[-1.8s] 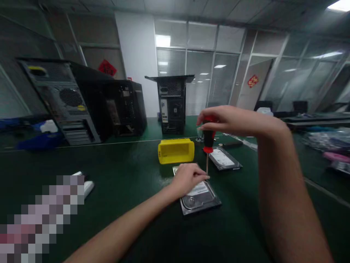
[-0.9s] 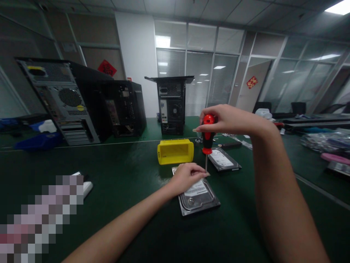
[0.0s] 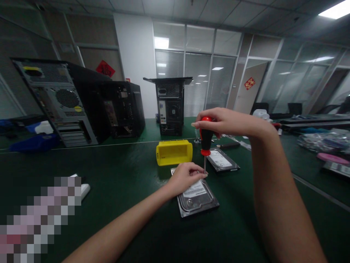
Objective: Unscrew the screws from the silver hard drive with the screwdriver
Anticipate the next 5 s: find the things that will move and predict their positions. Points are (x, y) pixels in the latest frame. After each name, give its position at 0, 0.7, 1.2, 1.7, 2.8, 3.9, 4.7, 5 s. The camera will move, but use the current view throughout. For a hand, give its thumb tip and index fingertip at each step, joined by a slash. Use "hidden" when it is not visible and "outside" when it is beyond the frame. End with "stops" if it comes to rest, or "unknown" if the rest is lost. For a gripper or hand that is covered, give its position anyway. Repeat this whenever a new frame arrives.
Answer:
left hand: (207, 176)/(208, 175) (206, 177)/(205, 176) (207, 178)/(206, 177) (206, 178)/(206, 178) (198, 174)/(202, 171) (180, 185)/(177, 185) (175, 186)/(177, 186) (173, 189)/(178, 187)
right hand: (196, 129)/(200, 133) (195, 123)/(197, 129) (196, 117)/(210, 131) (194, 123)/(197, 131) (194, 122)/(197, 128) (194, 125)/(201, 131) (196, 130)/(202, 132) (196, 131)/(201, 134)

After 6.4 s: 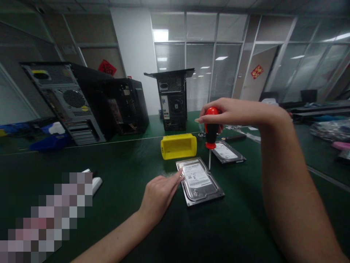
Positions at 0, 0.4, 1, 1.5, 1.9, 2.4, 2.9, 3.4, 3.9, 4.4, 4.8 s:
left hand: (180, 183)/(183, 170) (178, 182)/(181, 166) (179, 183)/(184, 178) (176, 180)/(182, 179) (176, 181)/(181, 179) (205, 184)/(205, 171) (212, 171)/(209, 173) stops
right hand: (200, 124)/(205, 127) (200, 124)/(204, 126) (202, 125)/(205, 127) (201, 125)/(204, 127) (201, 125)/(205, 127) (201, 113)/(202, 124) (206, 114)/(205, 121) (208, 114)/(207, 120) (203, 114)/(206, 121) stops

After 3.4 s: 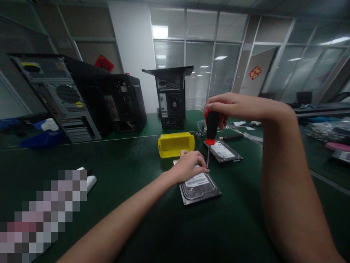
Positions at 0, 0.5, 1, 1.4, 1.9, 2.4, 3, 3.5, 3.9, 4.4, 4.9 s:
left hand: (209, 171)/(206, 170) (210, 172)/(206, 171) (210, 171)/(206, 171) (209, 171)/(207, 171) (207, 169)/(212, 167) (205, 163)/(207, 161) (204, 161)/(210, 159) (206, 166)/(210, 163) (207, 166)/(211, 164) (207, 166)/(212, 165) (206, 166)/(213, 168)
right hand: (207, 112)/(206, 118) (203, 112)/(204, 119) (201, 111)/(204, 119) (201, 112)/(204, 119) (196, 115)/(200, 120) (199, 115)/(203, 121) (202, 108)/(211, 120) (202, 108)/(206, 119) (199, 110)/(211, 120) (201, 108)/(201, 109) (203, 109)/(201, 115)

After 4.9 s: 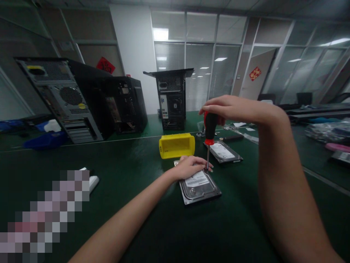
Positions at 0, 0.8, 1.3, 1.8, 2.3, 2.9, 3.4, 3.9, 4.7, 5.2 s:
left hand: (206, 166)/(213, 168) (206, 166)/(214, 169) (206, 167)/(214, 168) (200, 169)/(214, 166) (202, 167)/(213, 161) (169, 162)/(167, 152) (169, 157)/(167, 155) (169, 160)/(166, 151) (170, 160)/(168, 153) (168, 156)/(167, 148)
right hand: (202, 111)/(201, 117) (198, 113)/(196, 115) (200, 112)/(205, 120) (196, 118)/(201, 123) (198, 116)/(200, 115) (205, 109)/(206, 120) (207, 114)/(207, 120) (206, 112)/(206, 119) (201, 116)/(205, 119) (208, 108)/(206, 116)

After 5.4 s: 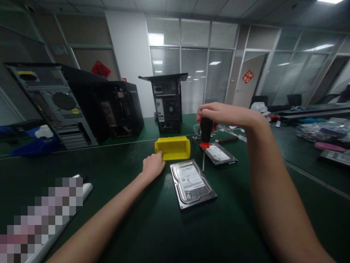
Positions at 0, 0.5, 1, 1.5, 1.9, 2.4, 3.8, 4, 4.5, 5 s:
left hand: (162, 161)/(162, 155) (164, 162)/(164, 154) (166, 162)/(167, 158) (166, 160)/(165, 161) (165, 160)/(165, 160) (188, 174)/(189, 173) (191, 171)/(191, 170) stops
right hand: (198, 115)/(199, 123) (197, 116)/(199, 123) (197, 116)/(199, 124) (197, 117)/(199, 124) (197, 116)/(199, 124) (191, 119)/(209, 127) (201, 111)/(208, 125) (196, 115)/(195, 121) (195, 114)/(206, 126) (193, 120)/(200, 126)

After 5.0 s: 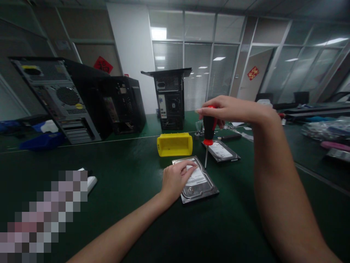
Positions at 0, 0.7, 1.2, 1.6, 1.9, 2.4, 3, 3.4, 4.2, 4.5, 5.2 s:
left hand: (195, 167)/(195, 167) (194, 168)/(195, 168) (196, 170)/(197, 170) (198, 172)/(198, 172) (198, 172)/(198, 172) (200, 173)/(199, 173) (199, 173)/(198, 173) (201, 176)/(202, 176) (201, 177)/(197, 176) stops
right hand: (197, 115)/(204, 122) (199, 111)/(196, 115) (200, 111)/(203, 119) (202, 111)/(200, 116) (197, 114)/(201, 118) (197, 114)/(211, 123) (196, 114)/(200, 119) (196, 116)/(211, 123) (196, 111)/(198, 114) (196, 112)/(202, 116) (200, 115)/(211, 122)

